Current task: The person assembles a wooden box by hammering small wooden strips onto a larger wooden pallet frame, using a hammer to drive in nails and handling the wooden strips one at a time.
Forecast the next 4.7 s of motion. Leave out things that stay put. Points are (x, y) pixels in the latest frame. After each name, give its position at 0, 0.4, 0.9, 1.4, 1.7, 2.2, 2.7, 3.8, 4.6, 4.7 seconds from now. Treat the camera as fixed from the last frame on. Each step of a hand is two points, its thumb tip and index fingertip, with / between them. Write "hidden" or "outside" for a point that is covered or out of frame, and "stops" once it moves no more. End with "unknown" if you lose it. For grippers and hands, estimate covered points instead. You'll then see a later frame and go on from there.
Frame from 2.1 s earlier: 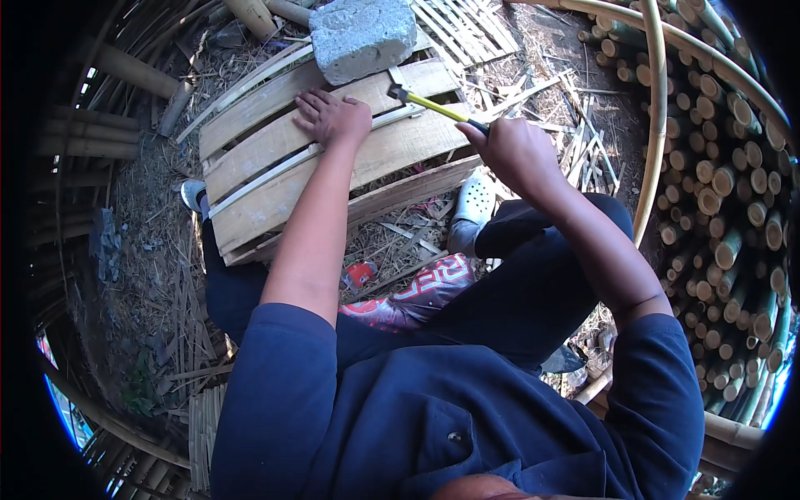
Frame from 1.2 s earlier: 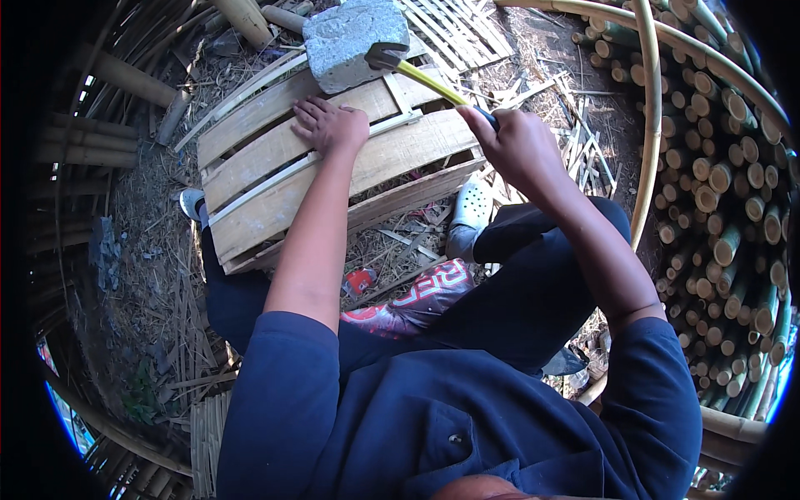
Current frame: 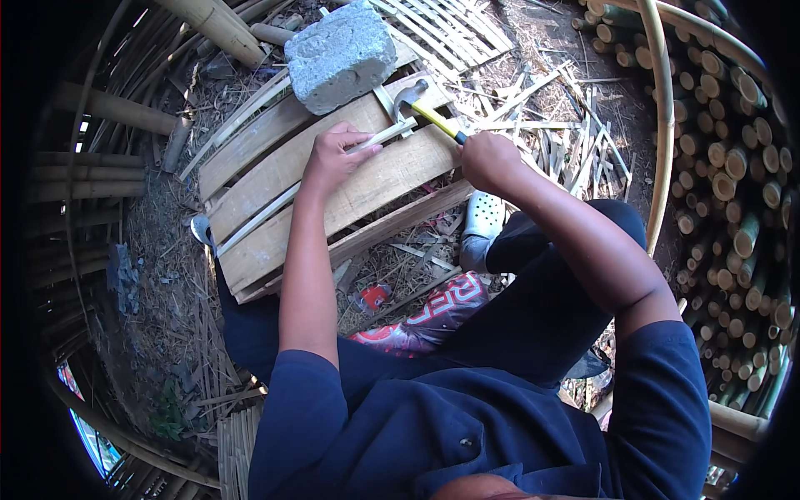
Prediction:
long bamboo strip: (312, 181) (321, 149) (198, 139) (164, 149) (300, 171) (306, 183) (306, 184) (295, 178) (279, 175) (268, 174)
left hand: (378, 150)/(372, 136) (354, 135)/(348, 119) (211, 123)/(199, 112) (168, 137)/(163, 126) (358, 134)/(346, 124) (381, 151)/(368, 143) (374, 154)/(369, 140) (343, 155)/(340, 135) (286, 186)/(273, 180) (269, 195)/(258, 190)
right hand: (454, 153)/(476, 165) (468, 153)/(481, 153) (483, 162)/(484, 154) (461, 169)/(469, 160) (453, 116)/(456, 116) (452, 149)/(461, 154) (452, 134)/(463, 123) (382, 126)/(392, 103) (368, 100)/(374, 88) (344, 91)/(365, 92)

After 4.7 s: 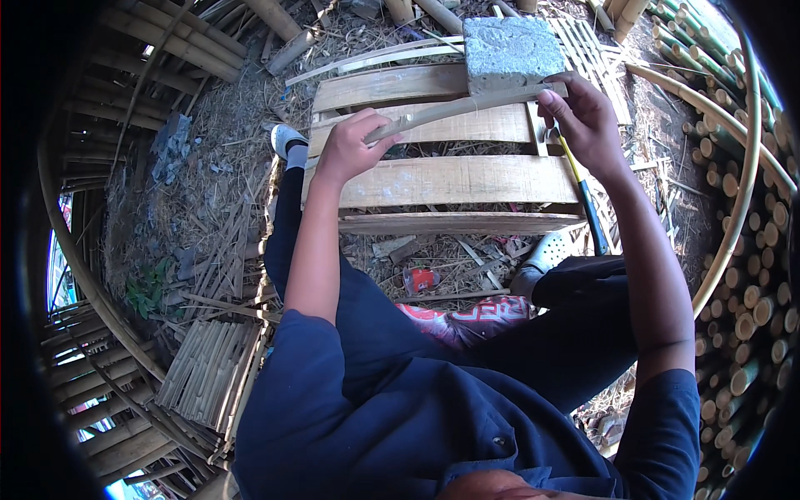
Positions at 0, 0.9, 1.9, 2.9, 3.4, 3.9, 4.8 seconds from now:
long bamboo strip: (419, 119) (226, 111) (342, 106) (458, 96) (442, 97) (446, 116) (439, 140)
left hand: (398, 138)/(388, 128) (308, 154)/(306, 147) (307, 167)/(300, 149) (381, 205)/(369, 157) (367, 147)/(351, 112) (389, 134)/(377, 104) (387, 154)/(385, 142)
right hand: (539, 94)/(543, 103) (110, 76)/(128, 56) (437, 11)/(447, 24) (583, 101)/(577, 104) (584, 103)/(581, 107) (605, 110)/(593, 103) (546, 130)/(577, 133)

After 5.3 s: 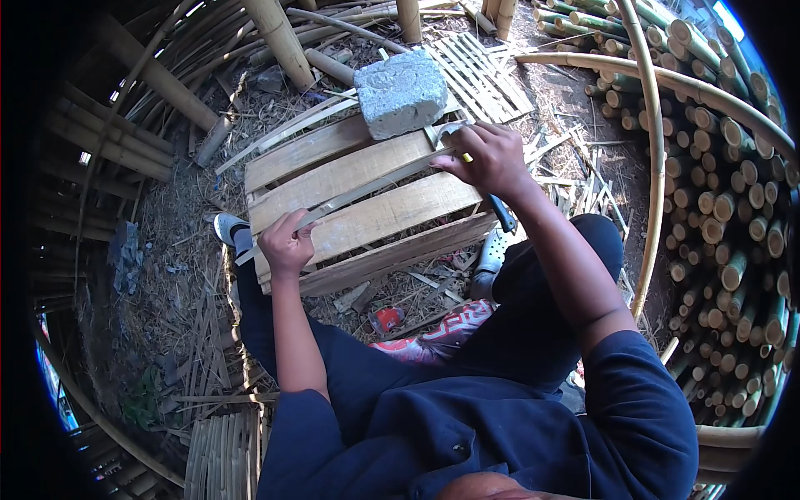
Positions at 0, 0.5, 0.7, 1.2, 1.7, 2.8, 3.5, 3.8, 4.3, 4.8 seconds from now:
long bamboo strip: (350, 196) (350, 205) (355, 206) (364, 222) (376, 233) (354, 254) (363, 240) (362, 239) (384, 196) (386, 192)
left hand: (311, 216)/(305, 213) (282, 222)/(288, 215) (279, 226)/(285, 216) (275, 229)/(277, 225) (268, 233)/(268, 229) (240, 246)/(237, 238) (238, 246)/(236, 240) (238, 245)/(238, 239) (328, 224)/(320, 208) (324, 221)/(319, 210)
right hand: (432, 165)/(455, 141) (438, 185)/(467, 150) (441, 190)/(469, 155) (466, 188)/(491, 180) (463, 201)/(502, 195) (461, 251)/(466, 234) (480, 229)/(499, 193) (474, 225)/(479, 209) (456, 182)/(482, 139) (457, 159)/(485, 130)

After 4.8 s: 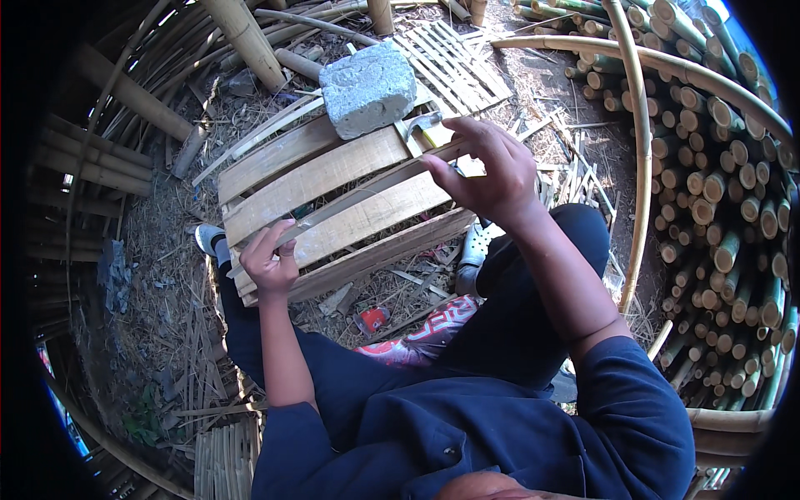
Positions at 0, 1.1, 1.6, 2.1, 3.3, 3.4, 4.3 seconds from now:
left hand: (293, 231)/(287, 220) (294, 232)/(287, 226) (293, 233)/(287, 227) (290, 232)/(284, 226) (296, 235)/(289, 226) (297, 236)/(293, 225) (396, 175)/(393, 167)
right hand: (420, 159)/(448, 125) (418, 165)/(465, 169) (417, 170)/(459, 169) (413, 173)/(458, 165) (414, 166)/(457, 168) (413, 167)/(449, 174) (406, 186)/(433, 173)

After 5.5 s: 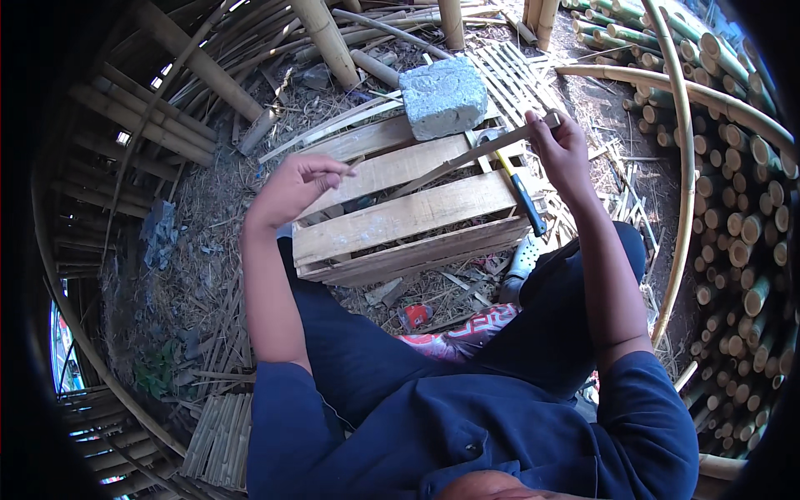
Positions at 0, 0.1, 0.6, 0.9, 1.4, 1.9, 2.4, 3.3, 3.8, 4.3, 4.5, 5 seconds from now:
yellow-handled claw hammer: (512, 174) (512, 174) (512, 174) (512, 174) (510, 172) (514, 162) (518, 157) stops
long bamboo strip: (465, 157) (477, 152) (455, 171) (400, 183) (389, 196) stops
thin bamboo splinter: (350, 166) (308, 170) (325, 160) stops
left hand: (328, 161)/(333, 146) (287, 105)/(271, 86) (436, 185)/(464, 159) (395, 192)/(407, 173) (405, 191)/(405, 175) (449, 182)/(443, 175) (439, 155)/(430, 141) (454, 178)/(450, 174) stops
right hand: (530, 113)/(532, 132) (525, 113)/(526, 129) (557, 103)/(560, 131) (506, 153)/(529, 161) (505, 188)/(525, 184) (520, 185)/(525, 178) (515, 167)/(530, 193) stops

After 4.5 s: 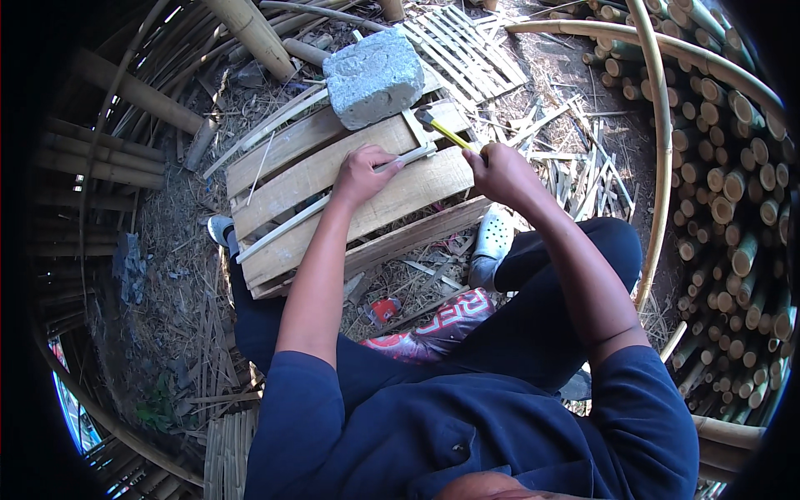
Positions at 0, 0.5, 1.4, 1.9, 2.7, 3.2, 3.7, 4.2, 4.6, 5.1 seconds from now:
yellow-handled claw hammer: (460, 142) (463, 141) (459, 154) (462, 148) (460, 152) (456, 151) (449, 165) (455, 154) (451, 166) (470, 150)
left hand: (401, 164)/(394, 161) (398, 166)/(391, 162) (382, 147)/(344, 130) (381, 147)/(342, 130) (378, 147)/(345, 135) (376, 147)/(340, 136) (373, 147)/(345, 138) stops
right hand: (466, 152)/(489, 179) (468, 153)/(492, 178) (469, 164)/(491, 191) (471, 159)/(494, 187) (470, 164)/(494, 192) (468, 164)/(488, 185) (463, 178)/(484, 196) (465, 173)/(484, 191) (462, 179)/(479, 195) (462, 171)/(478, 185)

